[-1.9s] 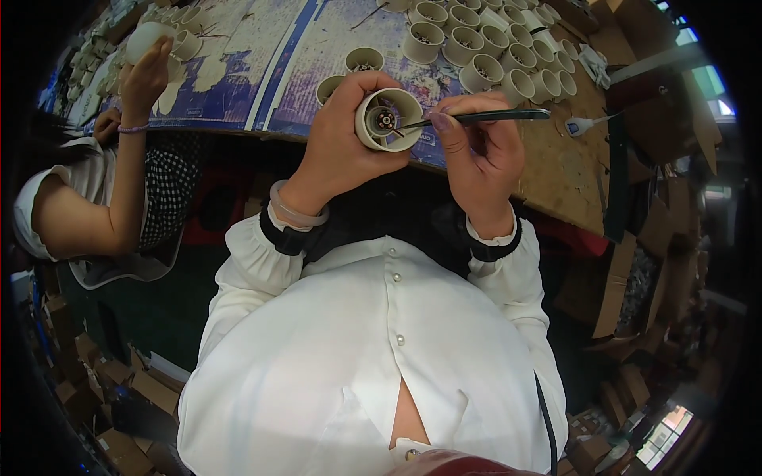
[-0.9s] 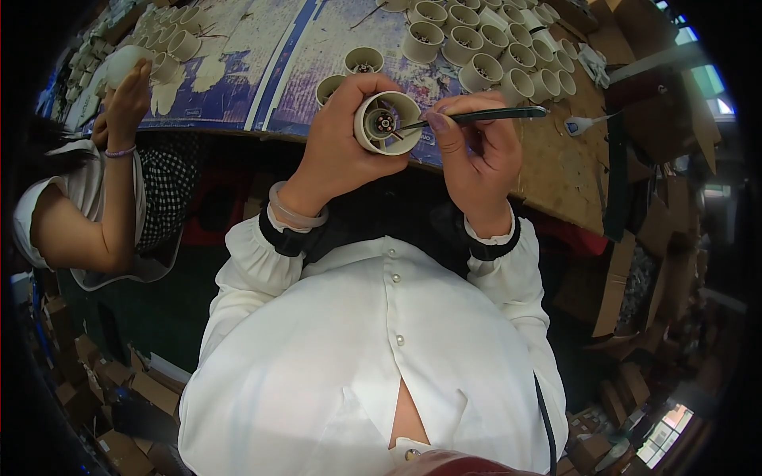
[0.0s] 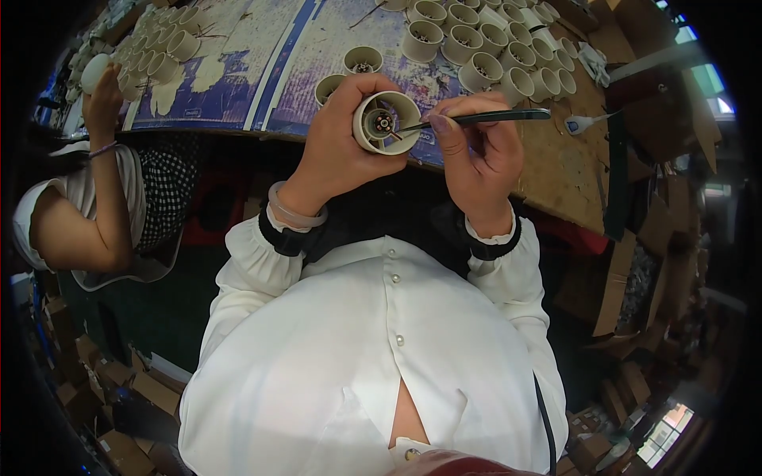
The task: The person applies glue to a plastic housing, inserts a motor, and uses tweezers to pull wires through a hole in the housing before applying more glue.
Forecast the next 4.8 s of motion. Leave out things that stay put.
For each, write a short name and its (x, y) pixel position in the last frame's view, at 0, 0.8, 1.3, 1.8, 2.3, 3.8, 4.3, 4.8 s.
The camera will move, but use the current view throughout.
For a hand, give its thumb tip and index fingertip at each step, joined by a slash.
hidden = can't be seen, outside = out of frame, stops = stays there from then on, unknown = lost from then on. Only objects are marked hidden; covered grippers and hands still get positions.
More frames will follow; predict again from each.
black tweezers: (475, 118) (465, 122) (450, 137) (461, 127) (457, 131) stops
right hand: (428, 117)/(439, 117) (423, 122)/(435, 116) (416, 127)/(425, 122) stops

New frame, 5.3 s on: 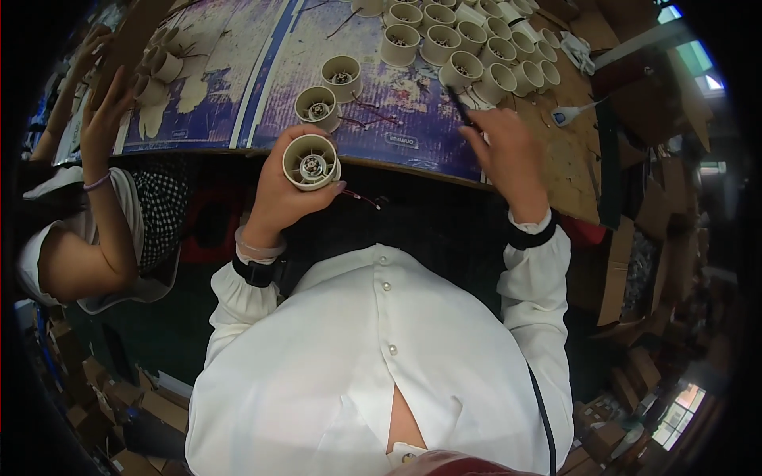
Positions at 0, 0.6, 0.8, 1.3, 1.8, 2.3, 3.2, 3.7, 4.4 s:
cream plastic motor housing: (311, 163) (352, 147) (354, 144) (339, 109) (319, 117) (324, 126) (360, 155) (368, 160) (371, 165)
black tweezers: (462, 111) (448, 125) stops
white glue bottle with long nozzle: (566, 114) (566, 114) (568, 115) (495, 144) (467, 168) (470, 175) (478, 182) (480, 185) (484, 188)
left hand: (346, 188)/(329, 137) (374, 168)/(364, 125) (378, 169)/(367, 122) (374, 135)/(344, 84) (344, 143)/(323, 87) (350, 157)/(324, 90) (381, 186)/(359, 121) (387, 193)/(370, 129) (387, 196)/(375, 134)
right hand: (470, 125)/(477, 115) (568, 126)/(577, 126) (561, 112)/(571, 113) (491, 151)/(480, 132) (480, 168)/(463, 150) (485, 162)/(474, 152) (487, 171)/(489, 160) unknown

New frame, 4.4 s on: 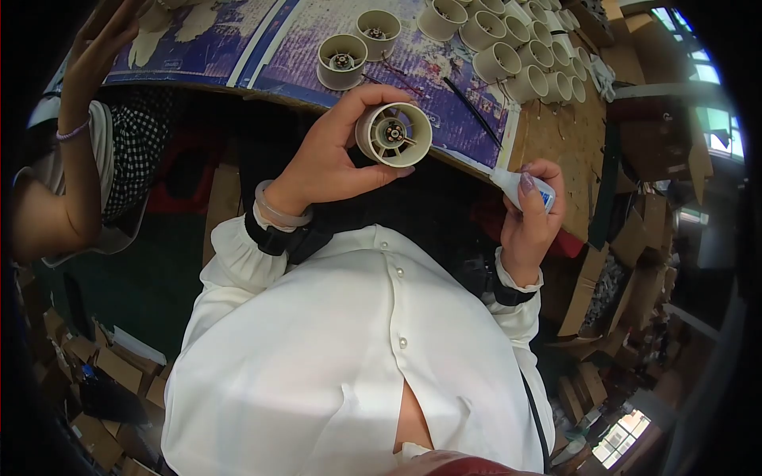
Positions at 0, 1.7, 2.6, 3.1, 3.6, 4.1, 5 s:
right hand: (526, 178)/(528, 168) (533, 179)/(534, 169) (534, 173)/(533, 163) stops

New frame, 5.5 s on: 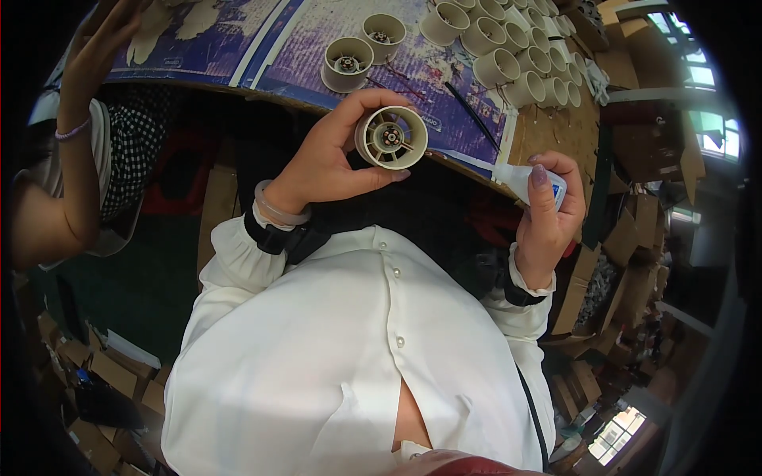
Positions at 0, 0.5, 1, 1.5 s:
cream plastic motor housing: (392, 138) (387, 133) (303, 89) (249, 31)
white glue bottle with long nozzle: (525, 184) (520, 178) (518, 164) (523, 159)
left hand: (400, 178)/(407, 106) (397, 176)/(399, 100) (320, 125)/(310, 53) (266, 47)/(245, 1)
right hand: (535, 169)/(537, 160) (531, 164)/(532, 156) (542, 151)/(525, 144) (547, 150)/(527, 139)

